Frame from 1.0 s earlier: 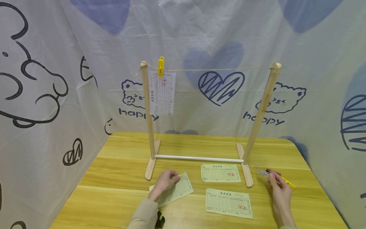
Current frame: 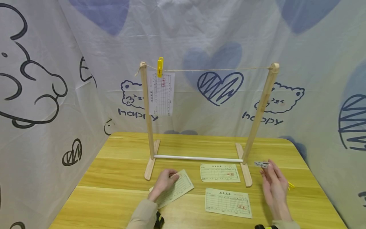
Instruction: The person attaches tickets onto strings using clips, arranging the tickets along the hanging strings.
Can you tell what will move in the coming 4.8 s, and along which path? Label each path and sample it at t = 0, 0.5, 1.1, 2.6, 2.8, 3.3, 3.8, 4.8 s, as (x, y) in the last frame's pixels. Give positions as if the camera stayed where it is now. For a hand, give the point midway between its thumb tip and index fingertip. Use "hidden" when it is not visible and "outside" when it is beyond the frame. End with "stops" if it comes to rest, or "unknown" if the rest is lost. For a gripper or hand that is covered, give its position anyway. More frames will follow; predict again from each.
pale yellow paper ticket: (173, 188) (177, 184) (183, 174) (190, 150) (190, 147) (189, 142) (189, 137) (189, 130)
grey clothespin: (262, 165) (262, 161) (259, 158) (243, 136) (241, 132) (236, 122) (231, 109) (220, 91)
left hand: (178, 172) (179, 167) (180, 157) (181, 136) (180, 133) (179, 129) (179, 124) (179, 116)
right hand: (264, 160) (263, 157) (260, 155) (245, 133) (243, 129) (238, 119) (233, 107) (222, 89)

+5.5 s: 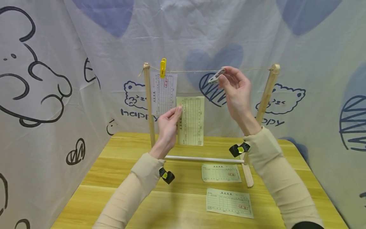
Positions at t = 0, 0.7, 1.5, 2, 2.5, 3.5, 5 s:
pale yellow paper ticket: (191, 122) (191, 116) (192, 109) (191, 107) (192, 105) (192, 103) (192, 100)
grey clothespin: (216, 76) (212, 68) (204, 64) (201, 64) (197, 64) (193, 65) (193, 69)
left hand: (180, 108) (181, 102) (182, 96) (181, 94) (182, 92) (182, 89) (182, 87)
right hand: (217, 75) (212, 67) (204, 60) (200, 58) (196, 56) (190, 59) (189, 63)

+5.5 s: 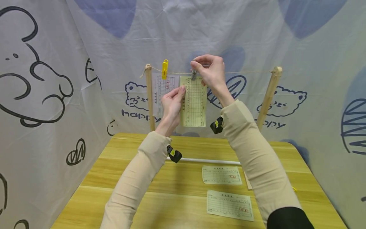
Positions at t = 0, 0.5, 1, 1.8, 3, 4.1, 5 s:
left hand: (184, 88) (184, 87) (183, 87) (183, 88) (183, 89) (181, 96) (180, 96)

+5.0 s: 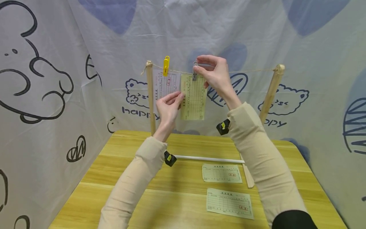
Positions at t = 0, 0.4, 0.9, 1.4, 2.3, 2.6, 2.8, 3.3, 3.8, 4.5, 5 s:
pale yellow paper ticket: (222, 174) (222, 174) (222, 174) (221, 172) (213, 175) (200, 176) (196, 178) (193, 178) (186, 179) (179, 179) (179, 179)
left hand: (181, 94) (177, 104) (183, 138) (200, 164) (200, 172) (187, 173) (185, 173) (190, 172) (189, 168) stops
right hand: (194, 65) (206, 76) (238, 135) (254, 164) (252, 169) stops

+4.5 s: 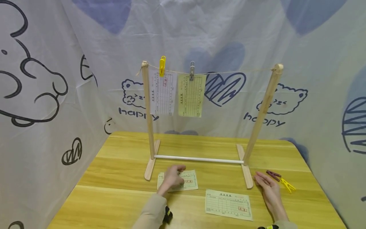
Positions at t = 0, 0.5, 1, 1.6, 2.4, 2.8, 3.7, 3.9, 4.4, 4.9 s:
purple clothespin: (274, 174) (274, 174) (274, 174) (274, 174) (272, 174) (272, 175) (263, 175) stops
right hand: (251, 171) (250, 170) (250, 170) (250, 170) (263, 170) (264, 173) (262, 175) (260, 175) stops

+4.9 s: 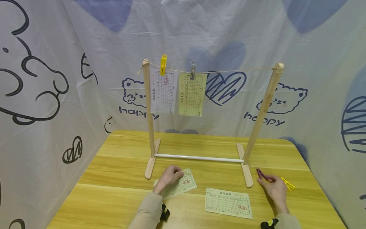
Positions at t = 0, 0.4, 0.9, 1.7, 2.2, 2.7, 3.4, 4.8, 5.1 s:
pale yellow paper ticket: (176, 183) (176, 183) (176, 183) (176, 183) (176, 183) (178, 181) (184, 171) (199, 157) (203, 154)
purple clothespin: (262, 175) (263, 175) (266, 174) (268, 174) (267, 170) (271, 170) (265, 165) (260, 147) (258, 142)
left hand: (183, 170) (183, 171) (183, 170) (182, 170) (182, 169) (182, 165) (184, 155) (192, 141) (193, 138)
right hand: (257, 175) (259, 175) (262, 174) (267, 167) (268, 164) (271, 161) (266, 159) (262, 143) (260, 139)

